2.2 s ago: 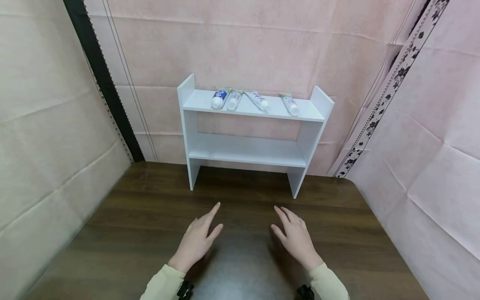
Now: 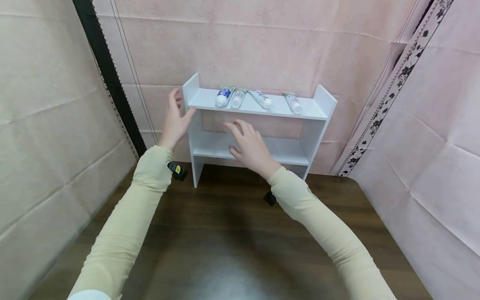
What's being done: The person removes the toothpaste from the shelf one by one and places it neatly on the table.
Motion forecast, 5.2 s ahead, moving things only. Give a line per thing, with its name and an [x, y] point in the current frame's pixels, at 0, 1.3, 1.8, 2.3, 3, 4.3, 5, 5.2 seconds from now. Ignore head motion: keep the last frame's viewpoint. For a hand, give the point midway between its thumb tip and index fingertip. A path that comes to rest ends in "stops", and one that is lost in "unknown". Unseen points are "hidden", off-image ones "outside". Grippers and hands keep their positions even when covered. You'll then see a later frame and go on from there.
blue and green toothpaste tube: [223, 97] [223, 97] [221, 96] [222, 95] [224, 98] [225, 108] [224, 113] [223, 115]
left hand: [185, 97] [191, 90] stops
right hand: [224, 136] [219, 104] [216, 99] [216, 101] [216, 104] [218, 118] [217, 125] [217, 127]

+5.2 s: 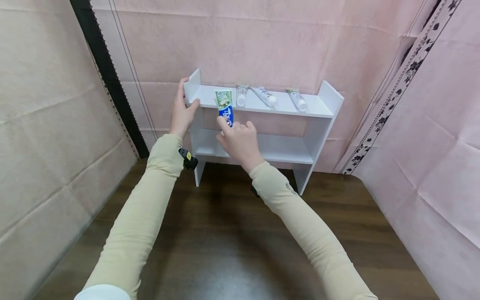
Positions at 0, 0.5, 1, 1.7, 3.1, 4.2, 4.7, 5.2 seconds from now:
blue and green toothpaste tube: [226, 113] [225, 122] [227, 160] [227, 198] [223, 218] [222, 224] stops
right hand: [219, 127] [222, 137] [224, 164] [228, 200] [216, 231] [218, 218] [235, 133] [235, 106]

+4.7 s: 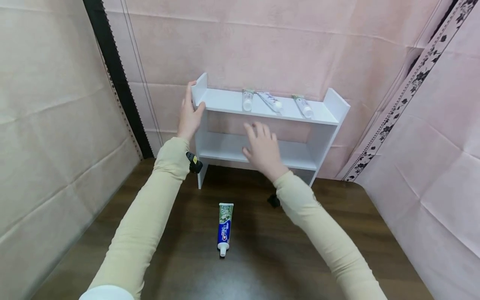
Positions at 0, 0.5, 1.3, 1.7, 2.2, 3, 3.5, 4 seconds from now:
slim white toothpaste tube with green end: [247, 100] [247, 100] [245, 103] [245, 105] [247, 109] [253, 115] [256, 126] [249, 153]
right hand: [241, 137] [241, 109] [244, 107] [246, 109] [246, 111] [251, 122] [255, 135] [251, 161]

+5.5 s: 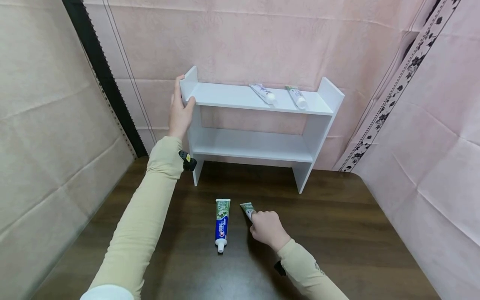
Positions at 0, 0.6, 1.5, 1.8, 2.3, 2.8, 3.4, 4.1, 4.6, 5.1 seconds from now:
slim white toothpaste tube with green end: [251, 216] [252, 218] [251, 221] [251, 222] stops
right hand: [254, 223] [252, 231] [252, 230] [252, 231] [257, 212] [270, 153] [267, 89] [264, 102] [265, 104] [267, 106]

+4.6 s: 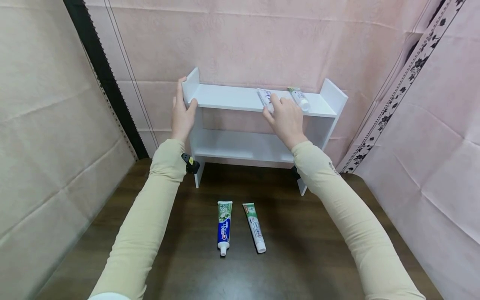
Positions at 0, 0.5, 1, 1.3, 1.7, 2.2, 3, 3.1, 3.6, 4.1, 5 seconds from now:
white toothpaste tube with blue lettering: [268, 102] [271, 104] [272, 106] [273, 107] [273, 108] [276, 113] [279, 119] [279, 120] [282, 134] [280, 160] [283, 206]
right hand: [267, 105] [270, 107] [271, 108] [271, 108] [272, 107] [276, 115] [279, 129] [280, 130] [283, 146] [283, 172] [282, 207]

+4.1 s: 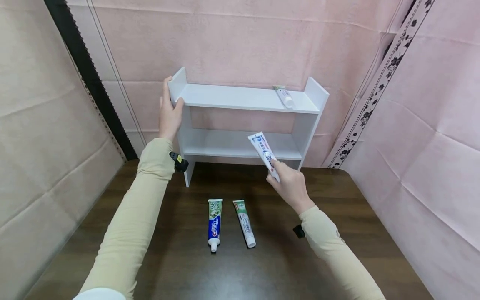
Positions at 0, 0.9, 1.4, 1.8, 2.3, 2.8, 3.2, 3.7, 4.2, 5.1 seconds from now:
white toothpaste tube with blue lettering: [266, 156] [270, 201] [270, 209] [270, 211] [271, 212] stops
right hand: [270, 167] [270, 203] [268, 207] [269, 213] [271, 219] [273, 221] [272, 218] [276, 175] [282, 117] [280, 108]

